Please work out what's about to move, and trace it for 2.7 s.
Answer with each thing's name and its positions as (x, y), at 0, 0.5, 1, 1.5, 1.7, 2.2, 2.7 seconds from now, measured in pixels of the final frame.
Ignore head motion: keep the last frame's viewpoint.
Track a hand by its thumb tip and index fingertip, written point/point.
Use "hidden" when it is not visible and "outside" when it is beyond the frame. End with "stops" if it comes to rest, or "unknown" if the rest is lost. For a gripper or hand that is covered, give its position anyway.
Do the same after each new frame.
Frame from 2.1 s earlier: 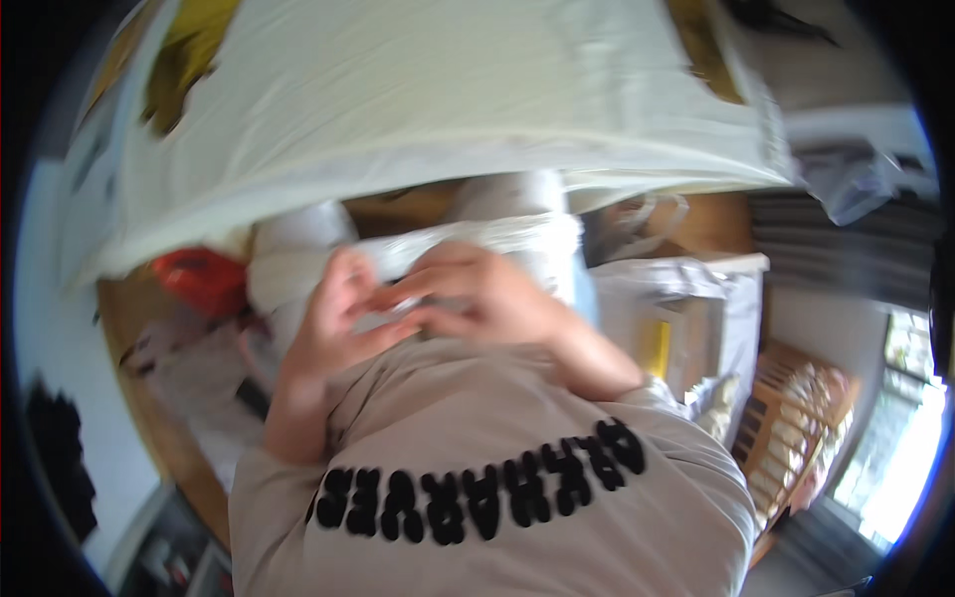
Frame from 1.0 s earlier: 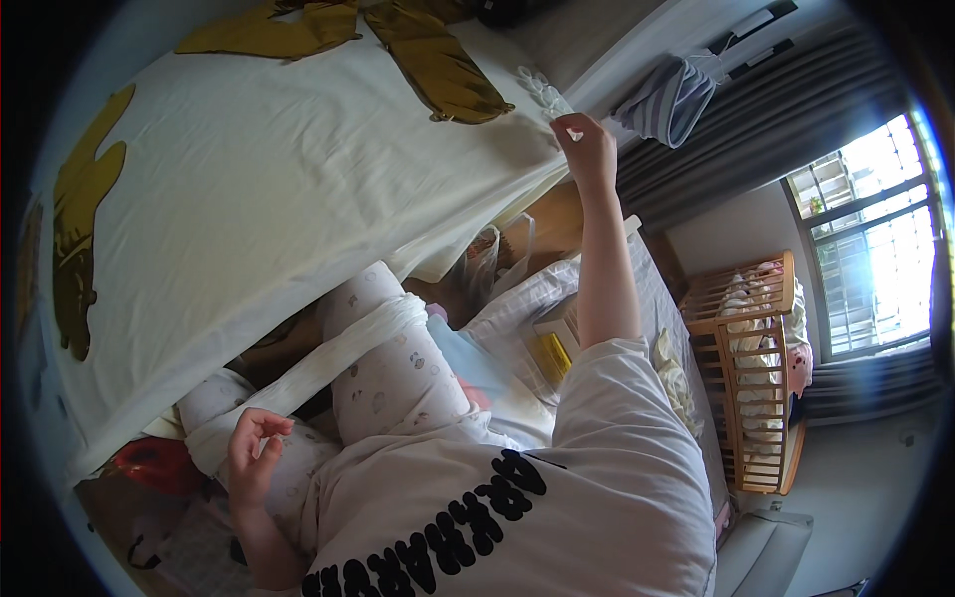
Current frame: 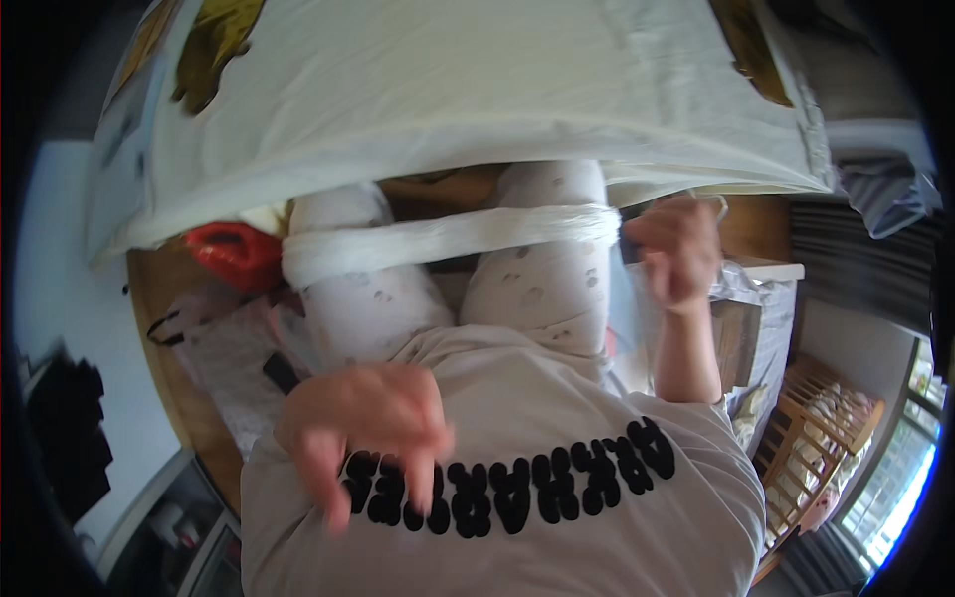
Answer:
white thread strand: hidden hidden hidden hidden (436, 218) (433, 221) (437, 198)
left hand: (355, 513)/(441, 481) outside (263, 520)/(313, 508) (395, 221)/(395, 206) (429, 225)/(422, 213) (427, 229)/(417, 224) (424, 214)/(418, 218)
right hand: (648, 234)/(645, 219) (453, 220)/(451, 213) (453, 219)/(454, 215) (455, 217)/(453, 212) (454, 219)/(452, 213) (449, 216)/(450, 211) (456, 196)/(448, 186)

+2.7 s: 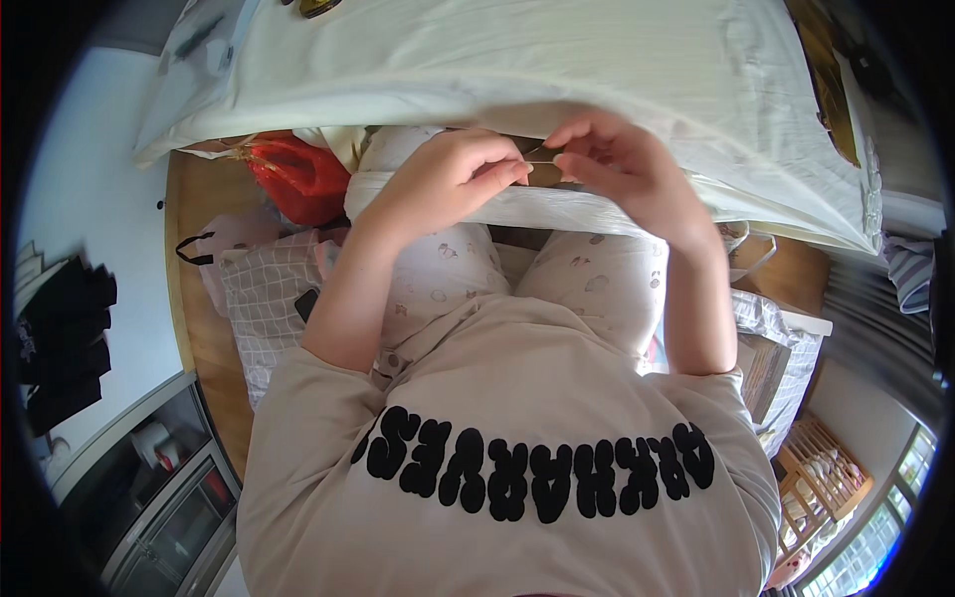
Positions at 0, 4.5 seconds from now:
white thread strand: (540, 163) (462, 286)
left hand: (522, 176)/(512, 178) (254, 277)/(241, 293)

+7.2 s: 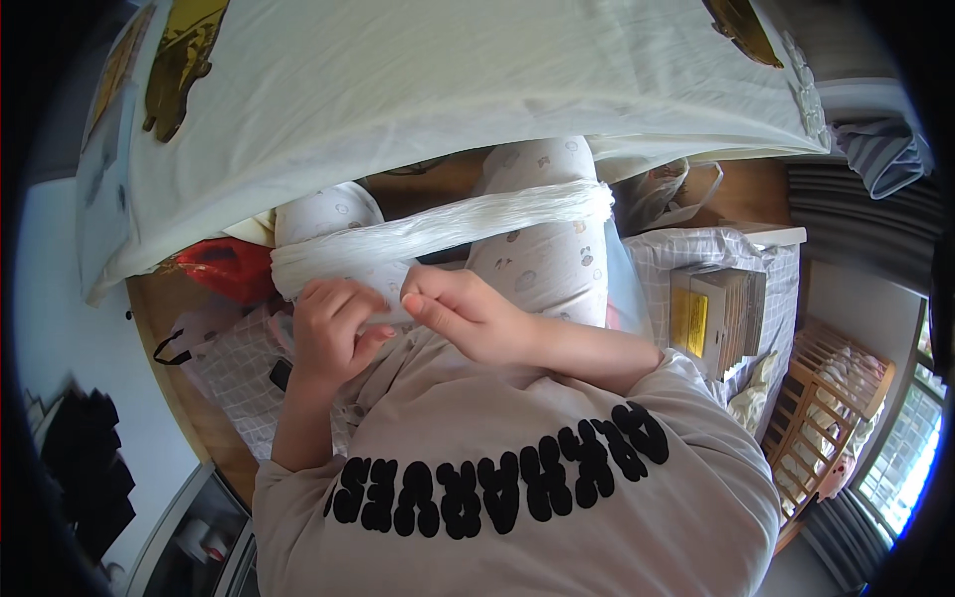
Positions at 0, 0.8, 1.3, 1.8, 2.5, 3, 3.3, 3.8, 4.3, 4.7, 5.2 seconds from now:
white thread strand: hidden (379, 336) (370, 292) (380, 281) (379, 359) (406, 319) (398, 328) (396, 337) (420, 284) (432, 297) (470, 271)
left hand: (381, 327)/(378, 308) (381, 372)/(366, 313) (366, 359)/(392, 298) (333, 325)/(396, 275) (330, 349)/(384, 366) (402, 320)/(380, 311) (378, 331)/(391, 343) (329, 309)/(393, 361) (443, 307)/(438, 271) (445, 310)/(448, 296) (462, 334)/(456, 322)
right hand: (411, 299)/(420, 312) (399, 350)/(398, 370) (406, 341)/(404, 369) (425, 328)/(419, 348) (436, 321)/(430, 333) (428, 325)/(429, 331) (431, 317)/(435, 324) (435, 305)/(435, 312) (433, 300)/(416, 297) (441, 282)/(426, 284) (459, 326)/(459, 315)

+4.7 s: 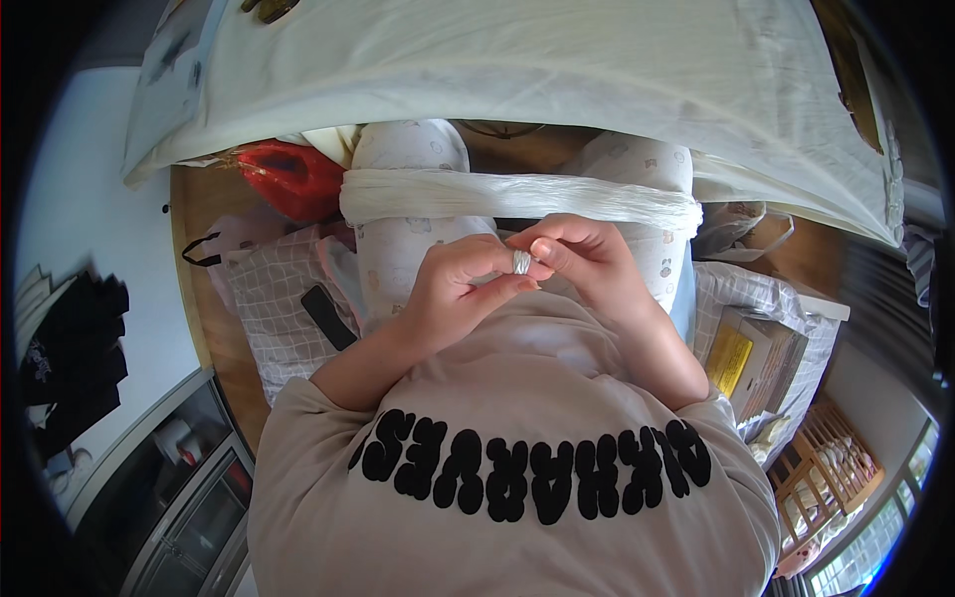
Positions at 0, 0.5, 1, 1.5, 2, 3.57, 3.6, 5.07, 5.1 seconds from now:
white thread strand: (521, 263) (572, 248) (628, 233) (685, 218) (898, 166) (879, 159) (879, 159) hidden hidden
left hand: (530, 280)/(539, 266) (537, 309)/(535, 295) (513, 294)/(486, 257) (509, 286)/(484, 230) (504, 285)/(485, 253) (488, 269)/(482, 267) (488, 269)/(482, 267) outside outside
right hand: (535, 250)/(517, 247) (540, 300)/(548, 289) (546, 294)/(528, 275) (694, 239)/(696, 229) (901, 174)/(903, 171) (887, 169)/(887, 167) (885, 167)/(885, 166) (555, 199)/(552, 191) (548, 195)/(547, 187)

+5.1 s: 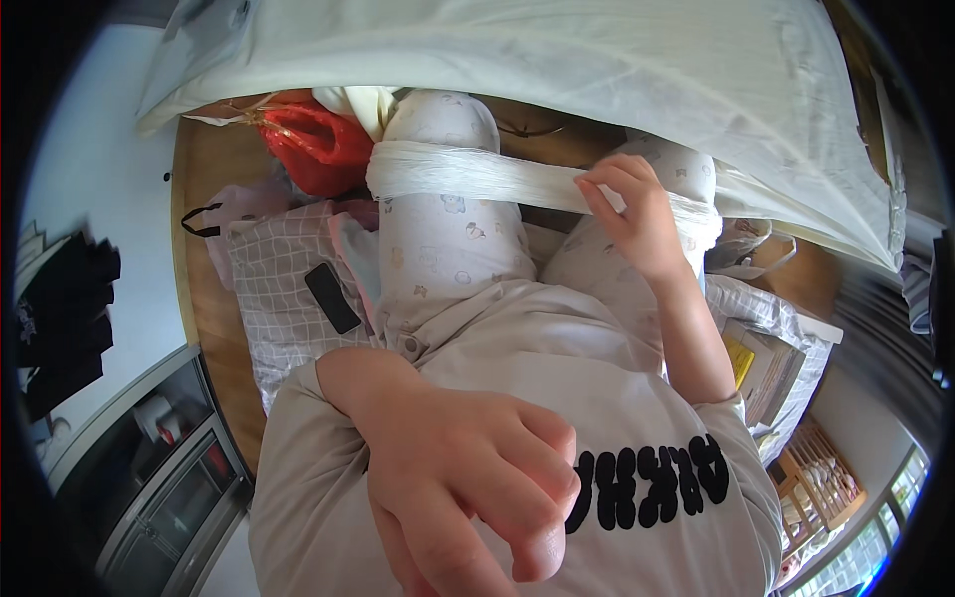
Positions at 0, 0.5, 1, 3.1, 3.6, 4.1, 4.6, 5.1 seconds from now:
white thread strand: hidden hidden (536, 157) (515, 148) (553, 167) (597, 236) (578, 230) (541, 188)
left hand: outside outside (516, 168)/(521, 145) (185, 177)/(194, 217) (235, 183)/(233, 214) (285, 216)/(276, 237) (547, 260)/(560, 226) (537, 195)/(555, 225)
right hand: (590, 188)/(589, 180) (561, 170)/(560, 163) (567, 161)/(567, 156) unknown

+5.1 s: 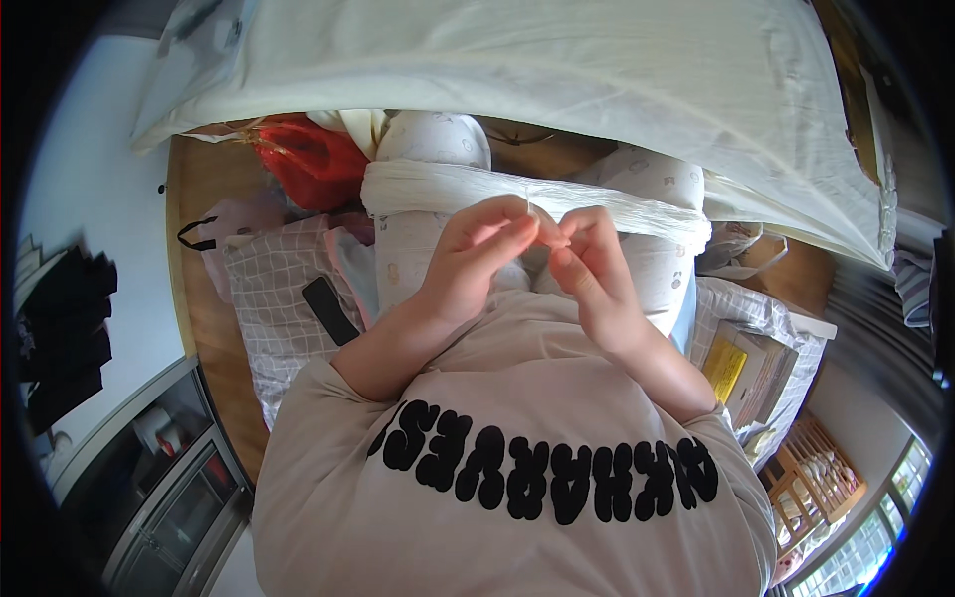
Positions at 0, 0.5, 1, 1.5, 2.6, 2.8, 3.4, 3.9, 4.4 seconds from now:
white thread strand: (530, 209) (560, 219) (547, 240) (517, 230) (529, 194) (535, 212) (552, 212) (527, 235) (537, 219)
left hand: (526, 217)/(544, 245) (547, 222)/(553, 251) (532, 226)/(531, 263) (470, 190)/(507, 245) (516, 211)/(540, 182) (506, 193)/(536, 235) (542, 220)/(552, 224) (518, 197)/(544, 229) (528, 205)/(535, 229)
right hand: (552, 255)/(562, 233) (587, 206)/(573, 224) (565, 233)/(554, 237) (558, 239)/(540, 248) (538, 230)/(530, 254) (574, 201)/(557, 222) (586, 221)/(562, 215) (542, 257)/(542, 266) (560, 234)/(542, 251)

